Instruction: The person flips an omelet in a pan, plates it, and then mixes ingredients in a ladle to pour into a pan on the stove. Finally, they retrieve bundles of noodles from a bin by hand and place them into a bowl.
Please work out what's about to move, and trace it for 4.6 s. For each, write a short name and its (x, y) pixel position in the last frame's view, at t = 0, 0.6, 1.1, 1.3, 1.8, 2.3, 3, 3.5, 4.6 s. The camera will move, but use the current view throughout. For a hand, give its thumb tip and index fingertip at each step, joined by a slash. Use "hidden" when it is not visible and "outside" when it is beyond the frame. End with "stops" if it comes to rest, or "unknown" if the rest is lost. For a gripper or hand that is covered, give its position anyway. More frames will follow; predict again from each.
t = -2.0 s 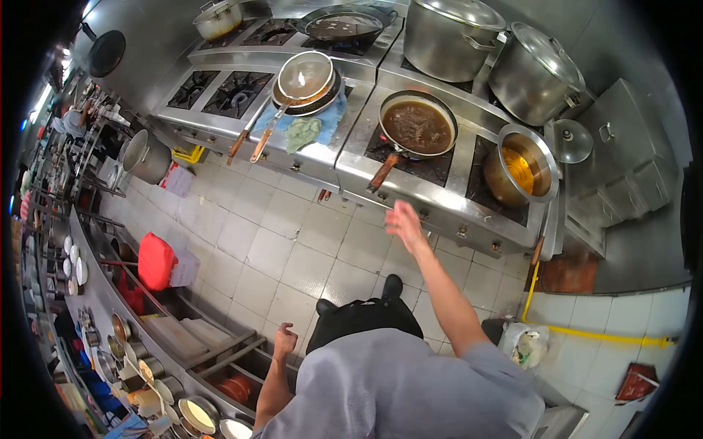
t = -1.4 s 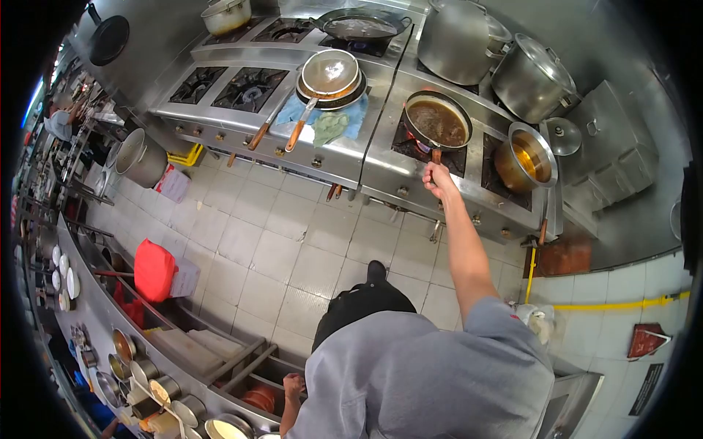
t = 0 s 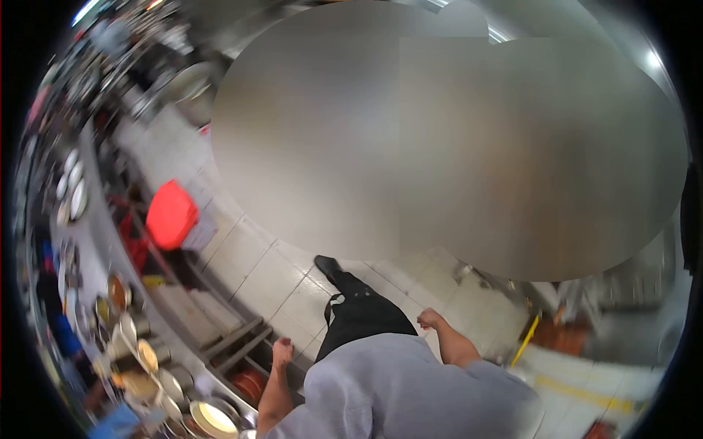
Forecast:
left hand: (290, 345)/(289, 340) (216, 331)/(209, 328) (131, 410)/(135, 419) (121, 412)/(127, 417) (113, 411)/(110, 410) (106, 357)/(108, 353) (242, 199)/(242, 190) (245, 209)/(250, 202) (284, 231)/(290, 226)
right hand: (415, 320)/(418, 324) (295, 215)/(301, 217) (184, 299)/(184, 298) (138, 361)/(136, 361) (107, 408)/(106, 406) (193, 291)/(196, 286) (350, 306)/(352, 302) (324, 299)/(329, 301) (330, 291)/(330, 292)

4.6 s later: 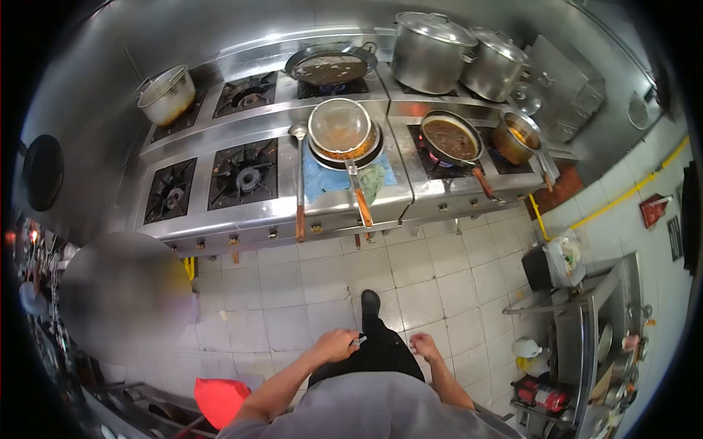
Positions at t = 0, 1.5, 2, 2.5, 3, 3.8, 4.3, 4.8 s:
mesh strainer with wooden handle: (339, 126) (349, 49) (314, 64) (323, 54) (348, 55) (315, 62) outside (334, 56)
left hand: (358, 347)/(356, 339) (268, 341)/(273, 343) (271, 340)/(276, 342) (254, 329)/(258, 330) (265, 347)/(269, 348) (258, 341)/(262, 339) (264, 330)/(269, 330) (259, 325)/(260, 327)
right hand: (410, 339)/(409, 340) (363, 75)/(367, 70) (350, 83)/(347, 80) (359, 83)/(360, 78) (367, 75)/(368, 73) (344, 88)/(345, 85) (355, 36)/(357, 34) (351, 104)/(349, 106)

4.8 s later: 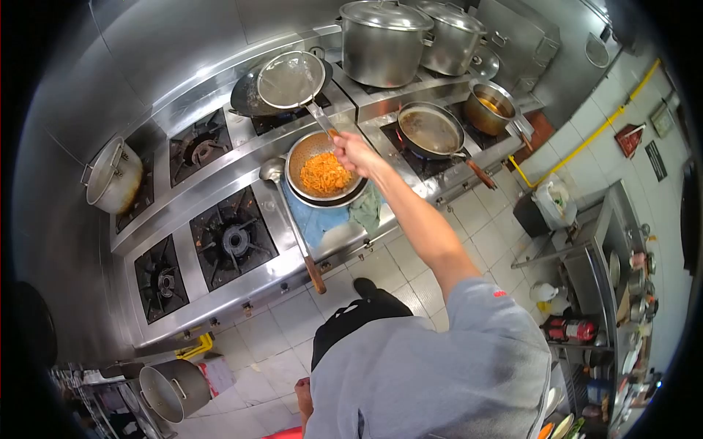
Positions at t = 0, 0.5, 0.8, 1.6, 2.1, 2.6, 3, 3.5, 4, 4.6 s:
mesh strainer with wooden handle: (291, 80) (311, 142) (324, 168) (319, 156) stops
left hand: (308, 377)/(310, 378) (283, 387)/(286, 388) (297, 385)/(301, 383) (345, 398)/(351, 394) (359, 397)/(365, 393) (350, 393)/(355, 395) (332, 379)/(331, 383) outside unknown
right hand: (335, 138)/(332, 141) (374, 250)/(375, 232) (375, 262)/(376, 246) (361, 201)/(348, 210) (348, 191)/(338, 202) (352, 194)/(346, 205) (366, 247)/(365, 254) (428, 386)/(426, 388) (333, 438)/(330, 437) outside

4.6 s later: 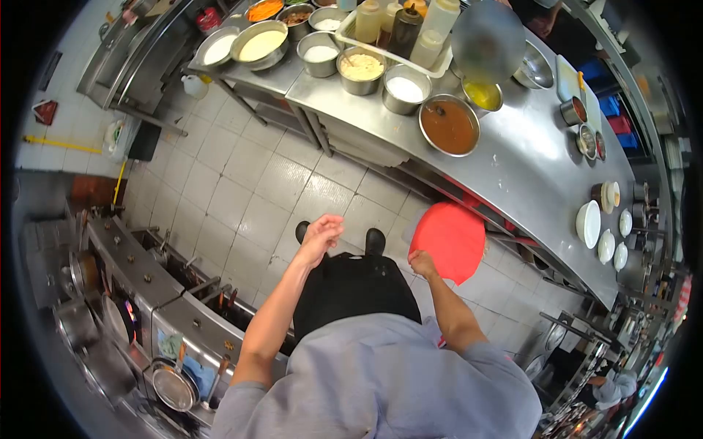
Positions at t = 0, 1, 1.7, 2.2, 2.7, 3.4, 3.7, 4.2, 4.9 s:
white plastic noodle bin: hidden (356, 159) (343, 185) (347, 184) stops
small white round bowl: hidden hidden (337, 177) (337, 177) (328, 189) stops
left hand: (340, 228)/(342, 221) (340, 146)/(345, 147) (313, 195)/(321, 199) (317, 199)/(318, 203) (320, 203)/(318, 204) (318, 209)/(315, 207) (318, 209)/(314, 208) (319, 210)/(313, 208) (316, 211)/(307, 209)
right hand: (409, 256)/(411, 261) (363, 153)/(362, 152) (358, 161)/(362, 157) (359, 171)/(365, 158) (349, 193)/(349, 180) (346, 182)/(344, 171) (348, 188)/(350, 175) (350, 177)/(353, 177) (347, 160)/(353, 151)

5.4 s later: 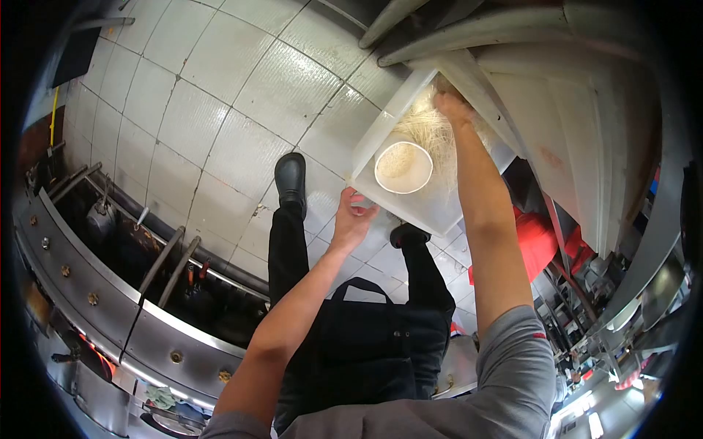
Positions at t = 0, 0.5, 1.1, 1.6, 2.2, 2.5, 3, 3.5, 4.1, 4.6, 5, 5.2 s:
white plastic noodle bin: (424, 154) (429, 154) (432, 154) (445, 164) stops
bundle of pale noodles: hidden hidden (456, 140) (462, 195) (461, 172) (460, 172) (466, 179) (474, 183) (486, 179) (498, 210) (490, 227) (479, 228)
left hand: (378, 207)/(359, 189) (383, 202)/(368, 193) (383, 217)/(374, 215) (463, 178)/(459, 175) (451, 166)/(451, 164) (451, 158)/(450, 157) (458, 183)/(456, 178) (457, 206)/(453, 191) (432, 175)/(420, 168) (454, 150)/(451, 140) (469, 115)/(477, 102) (483, 104)/(493, 93)
right hand: (440, 95)/(450, 82) (443, 89)/(453, 75) (457, 152)/(465, 132) (457, 228)/(479, 220) (477, 179)/(474, 178) (482, 180)/(483, 184) (473, 182)/(472, 167) (483, 183)/(478, 164) (474, 182)/(489, 168) (483, 214)/(499, 199) (480, 230)/(492, 214) (471, 233)/(480, 218)

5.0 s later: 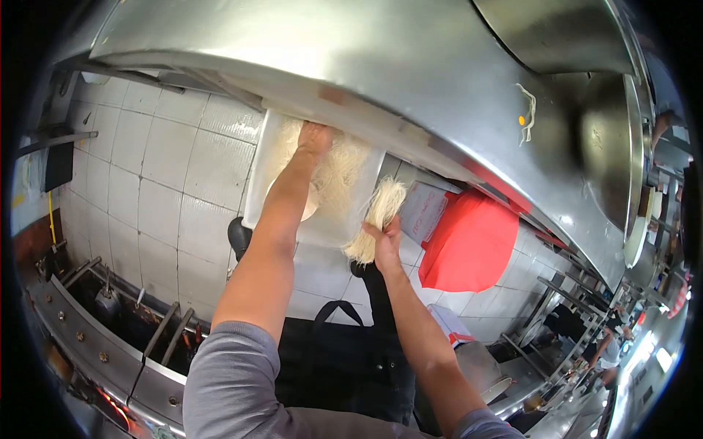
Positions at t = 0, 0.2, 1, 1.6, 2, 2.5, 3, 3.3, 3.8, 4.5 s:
bundle of pale noodles: (377, 219) (371, 225) (357, 229) (355, 225) (343, 196) (341, 186) (334, 186) (339, 186) (359, 200) (372, 215)
bundle of pale noodles: hidden hidden (304, 132) (301, 168) (311, 175) (313, 184) (309, 186) (310, 186) (339, 190) (354, 215)
left hand: (328, 129)/(333, 114) (337, 113)/(343, 98) (299, 144)/(303, 133) (299, 184)/(294, 188) (313, 199)/(302, 199) (322, 207)/(312, 193) (311, 205)/(309, 196) (303, 200)/(303, 198) (306, 156)/(308, 151) (316, 115)/(311, 111)
right hand: (363, 226)/(377, 207) (359, 232)/(370, 215) (348, 233)/(358, 214) (356, 224)/(356, 209) (352, 201)/(345, 191) (345, 199)/(339, 183) (323, 190)/(324, 181) (332, 190)/(328, 182) (344, 206)/(352, 195) (358, 220)/(368, 200)

